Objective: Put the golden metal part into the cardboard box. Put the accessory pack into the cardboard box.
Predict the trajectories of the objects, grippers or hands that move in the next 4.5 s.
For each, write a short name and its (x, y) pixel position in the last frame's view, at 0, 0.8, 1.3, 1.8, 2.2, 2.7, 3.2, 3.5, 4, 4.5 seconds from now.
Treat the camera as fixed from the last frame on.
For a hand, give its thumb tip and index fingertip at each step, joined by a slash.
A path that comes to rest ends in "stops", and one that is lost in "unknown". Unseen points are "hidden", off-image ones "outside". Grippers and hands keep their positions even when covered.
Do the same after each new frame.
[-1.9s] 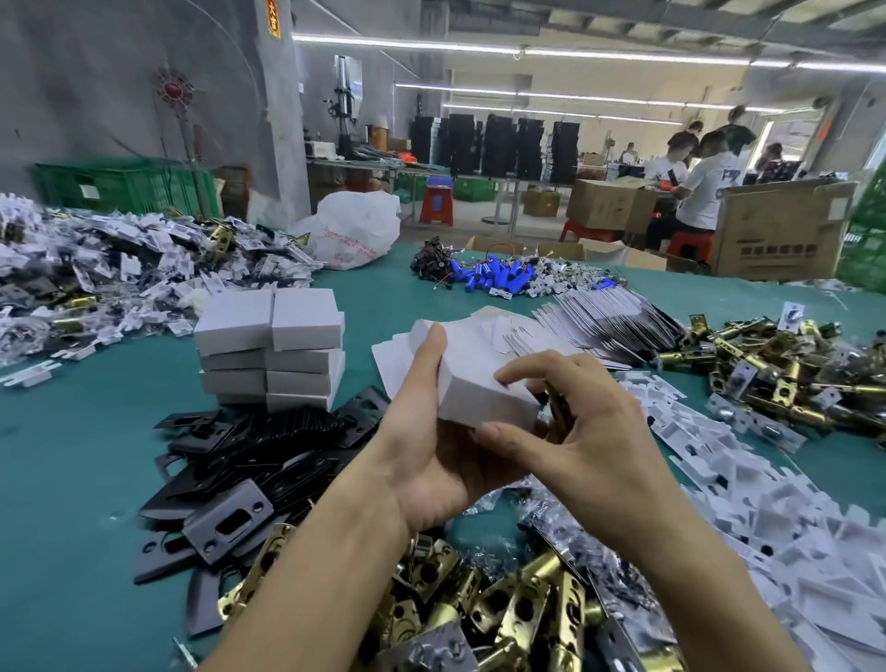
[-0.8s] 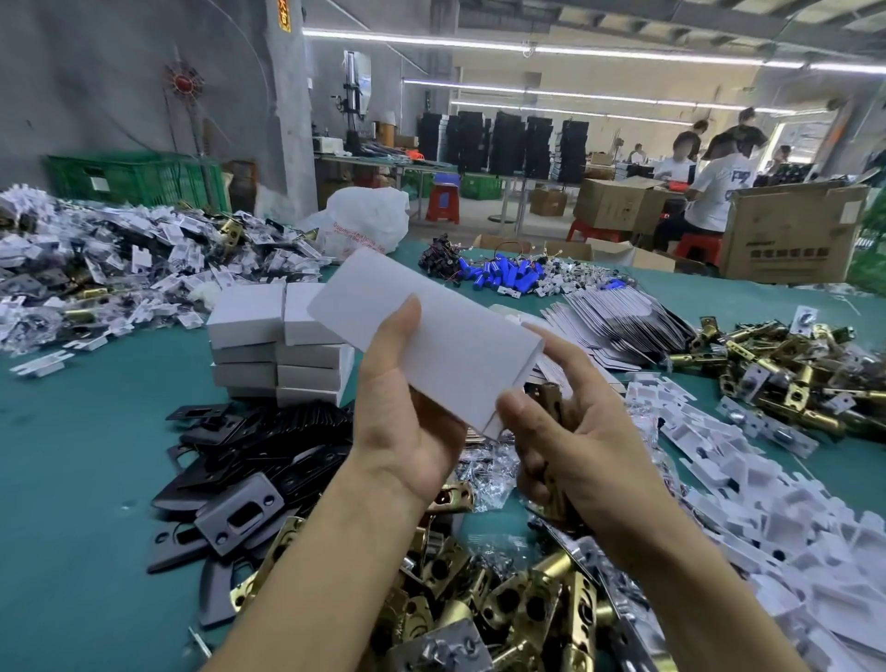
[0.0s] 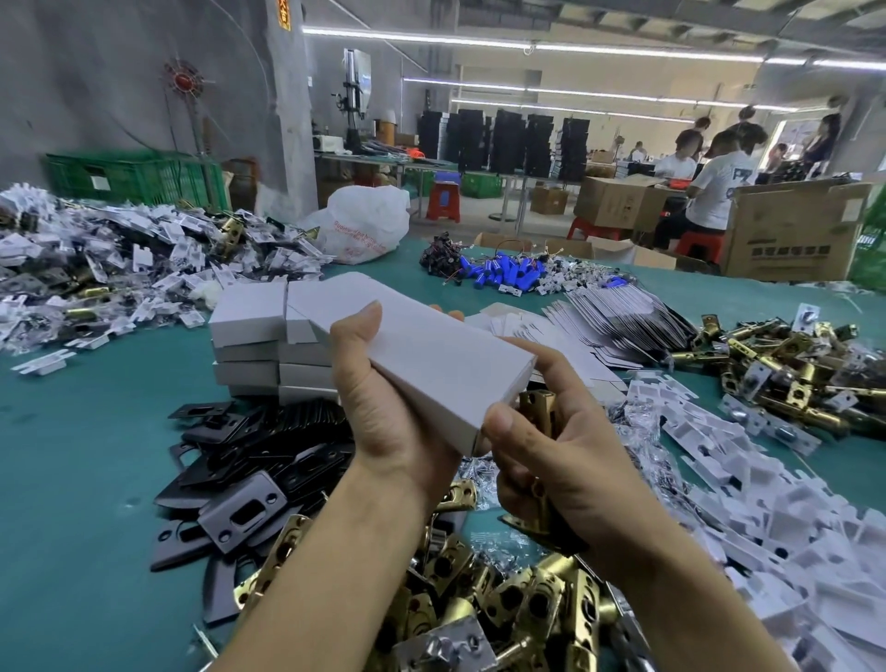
white cardboard box: (426, 358) (490, 374) (497, 370) (524, 403) (554, 450) (557, 456) (565, 449) (556, 421) (521, 391) (504, 387)
golden metal latch: (540, 457) (566, 415) (540, 420) (629, 403) (682, 360) (649, 348) hidden hidden hidden hidden
left hand: (387, 314)/(451, 314) (472, 329)/(497, 354) (534, 368)/(549, 392) (550, 443)/(568, 383) (554, 516)/(595, 423) (556, 516)/(601, 429) (570, 496)/(611, 406) (566, 483)/(593, 410) (558, 421)/(554, 384) (547, 405)/(519, 385)
right hand: (482, 424)/(481, 345) (472, 447)/(495, 333) (502, 443)/(509, 338) (606, 365)/(635, 333) (695, 305)/(738, 264) (690, 307)/(719, 272) (598, 368)/(589, 379) (635, 320)/(617, 329) (549, 417)/(553, 355) (696, 473)/(678, 473)

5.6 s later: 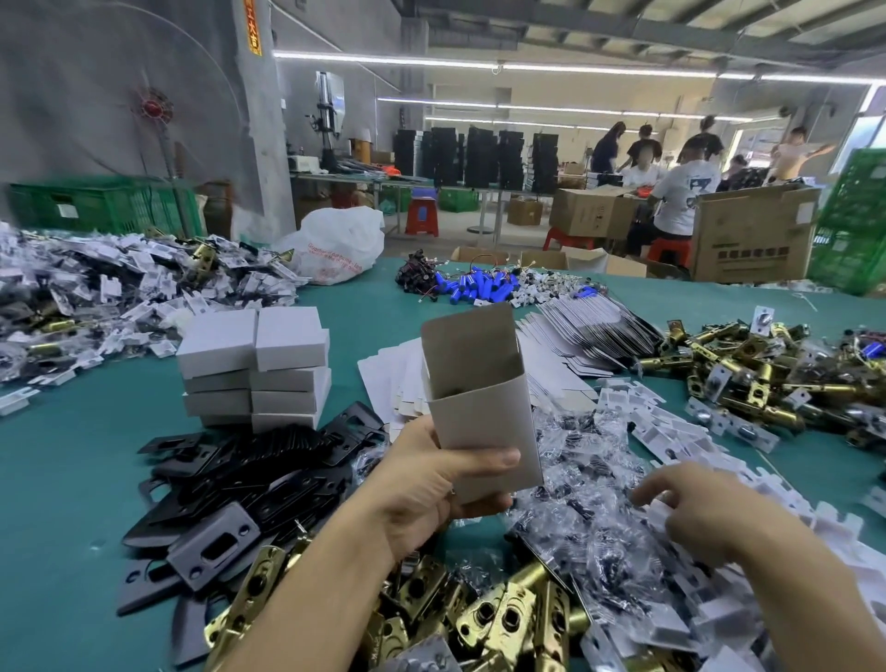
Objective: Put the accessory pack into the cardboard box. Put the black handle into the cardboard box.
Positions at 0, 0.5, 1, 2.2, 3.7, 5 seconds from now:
white cardboard box: (485, 427) (499, 440) (513, 462) (513, 429) (362, 334) (490, 420)
small white plastic insert: hidden (642, 371) (552, 377) hidden hidden hidden
left hand: (525, 479)/(516, 436) (530, 491)/(518, 446) (539, 509)/(536, 468) (536, 491)/(526, 430) (415, 355)/(371, 331) (507, 469)/(492, 420)
right hand: (680, 518)/(629, 486) (624, 379)/(624, 327) (541, 404)/(541, 356) (501, 463)/(514, 385) (375, 435)/(365, 439) (516, 378)/(499, 350)

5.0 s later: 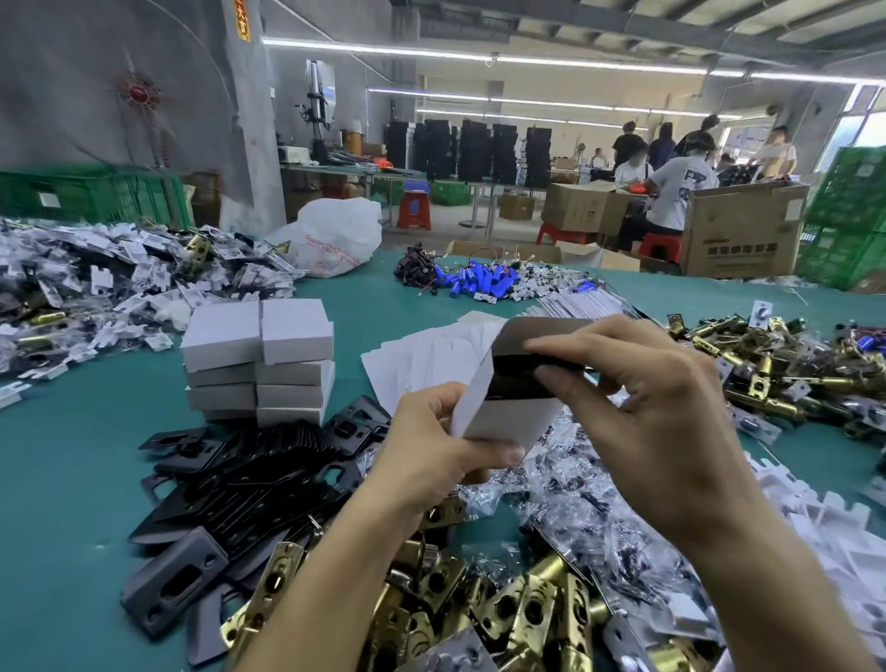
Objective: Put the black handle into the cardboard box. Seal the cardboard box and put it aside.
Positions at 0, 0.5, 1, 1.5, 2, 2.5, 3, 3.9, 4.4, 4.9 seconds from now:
white cardboard box: (507, 413) (521, 434) (535, 438) (533, 445) (531, 445) (488, 398) (491, 398) (527, 441) (535, 445) (526, 442)
black handle plate: (529, 374) (535, 402) hidden hidden hidden hidden hidden hidden hidden hidden
clear accessory pack of screws: hidden hidden hidden hidden hidden hidden (553, 506) (557, 347) (558, 376) (534, 385)
left hand: (525, 462)/(508, 413) (536, 488)/(524, 438) (538, 486)/(529, 437) (537, 486)/(531, 440) (535, 485)/(528, 442) (518, 431)/(497, 393) (526, 433)/(514, 397) (552, 497)/(542, 452) (553, 485)/(548, 443) (546, 481)/(539, 440)
right hand: (540, 371)/(523, 342) (560, 392)/(515, 393) (553, 386)/(568, 426) (561, 392)/(553, 405) (564, 398)/(553, 395) (589, 388)/(581, 384) (548, 523)/(566, 501) (572, 347)/(591, 306) (573, 375)/(563, 369) (542, 403)/(532, 388)

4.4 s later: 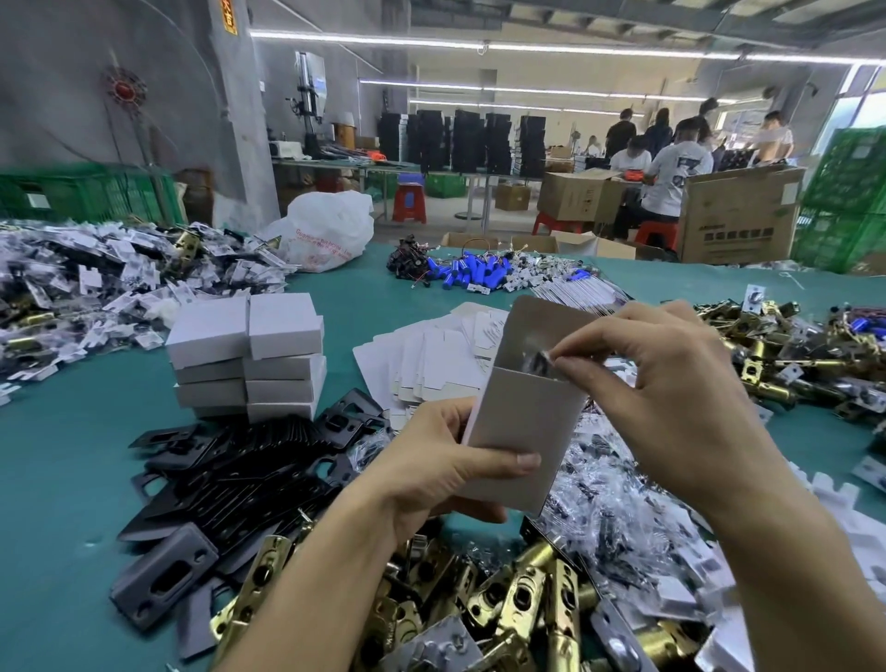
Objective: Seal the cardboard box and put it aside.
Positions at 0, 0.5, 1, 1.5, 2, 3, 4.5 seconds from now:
white cardboard box: (521, 432) (512, 430) (514, 428) (512, 418) (507, 413) (503, 460) (499, 478)
clear accessory pack of screws: (541, 363) (517, 372) hidden hidden hidden hidden hidden
left hand: (538, 471)/(534, 430) (532, 468)/(525, 428) (535, 460)/(528, 416) (532, 454)/(527, 409) (528, 447)/(528, 405) (505, 412)/(488, 408) (497, 401)/(502, 394)
right hand: (556, 361)/(546, 356) (525, 390)/(516, 375) (525, 395)/(535, 392) (531, 389)/(544, 351) (524, 385)/(514, 334) (532, 421)/(523, 400) (499, 397)/(502, 391)

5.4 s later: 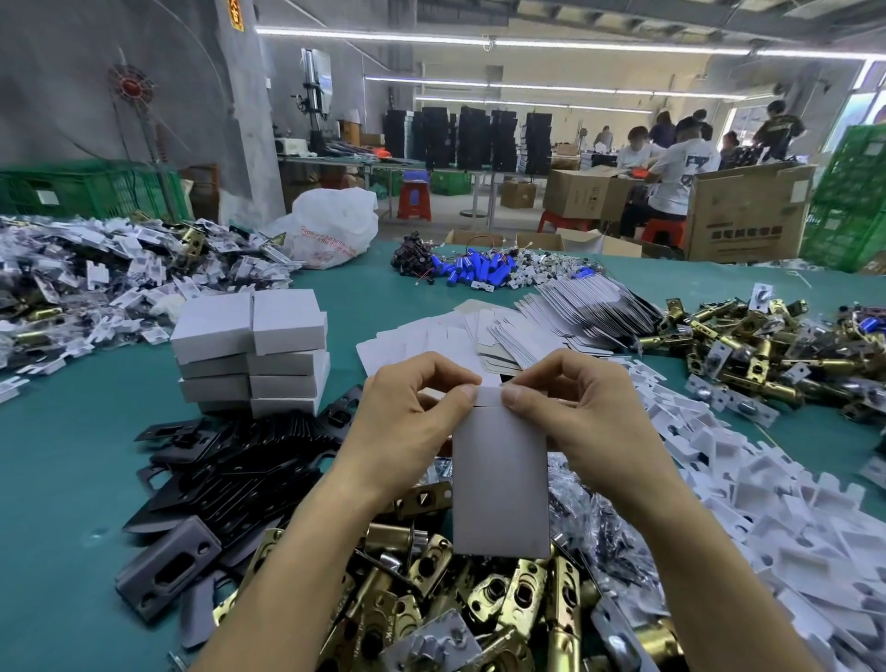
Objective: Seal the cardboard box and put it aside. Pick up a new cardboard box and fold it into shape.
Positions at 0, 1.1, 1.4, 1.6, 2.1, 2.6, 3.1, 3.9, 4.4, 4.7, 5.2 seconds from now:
white cardboard box: (500, 474) (488, 440) (477, 373) (369, 333) (227, 303) (204, 302) stops
left hand: (468, 387)/(479, 392) (510, 403)/(484, 361) (492, 377)/(465, 378) (360, 325)/(376, 351) (232, 292)/(227, 327) (223, 339)/(203, 349) (265, 331)/(275, 348) (465, 406)/(437, 374) (417, 393)/(433, 374) (455, 387)/(421, 381) (415, 372)/(428, 363)
right hand: (502, 392)/(512, 396) (520, 380)/(507, 364) (530, 356)/(543, 318) (503, 372)/(509, 332) (480, 399)/(473, 375) (474, 412)/(467, 400) (470, 429)/(464, 424) (471, 438)/(462, 434) stops

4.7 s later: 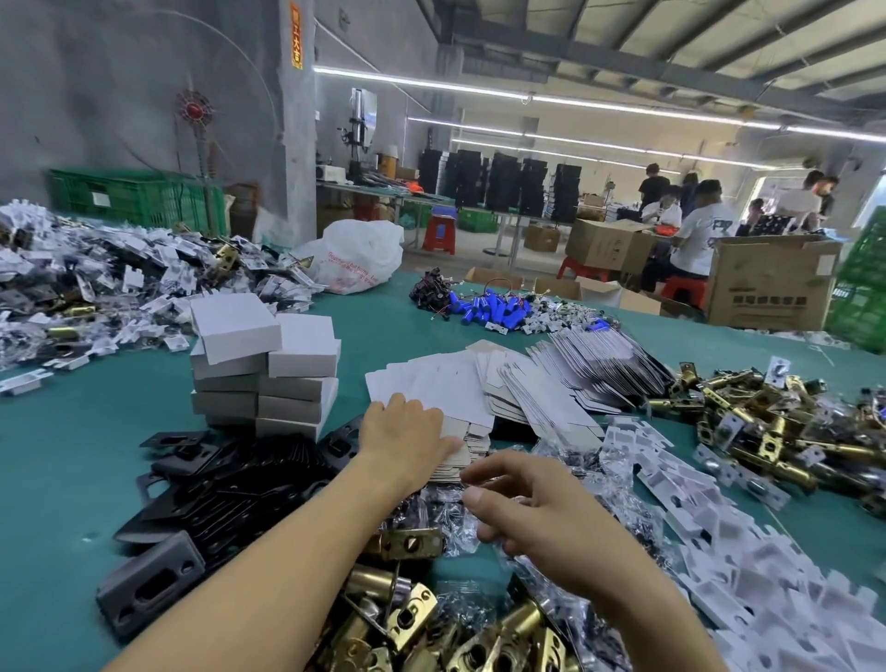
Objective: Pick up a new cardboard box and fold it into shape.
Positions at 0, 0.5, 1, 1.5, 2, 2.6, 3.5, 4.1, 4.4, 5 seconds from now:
white cardboard box: (440, 392) (436, 390) (552, 492) (443, 418) (417, 420) (379, 419) (418, 460) (441, 450) (436, 444) (453, 447)
left hand: (458, 430)/(425, 419) (420, 410)/(433, 402) (540, 465)/(532, 464) (497, 393)/(411, 356) (473, 384)/(424, 374) (466, 387)/(405, 362) (437, 364)/(501, 388) (416, 346)/(465, 355) (412, 359)/(412, 335) (466, 373)/(452, 319)
right hand: (462, 487)/(457, 481) (464, 491)/(457, 480) (524, 446)/(509, 465) (467, 489)/(446, 486) (482, 477)/(439, 438) (476, 492)/(442, 400) (469, 436)/(485, 348) (457, 441)/(509, 329) (476, 423)/(494, 326) (501, 409)/(506, 345)

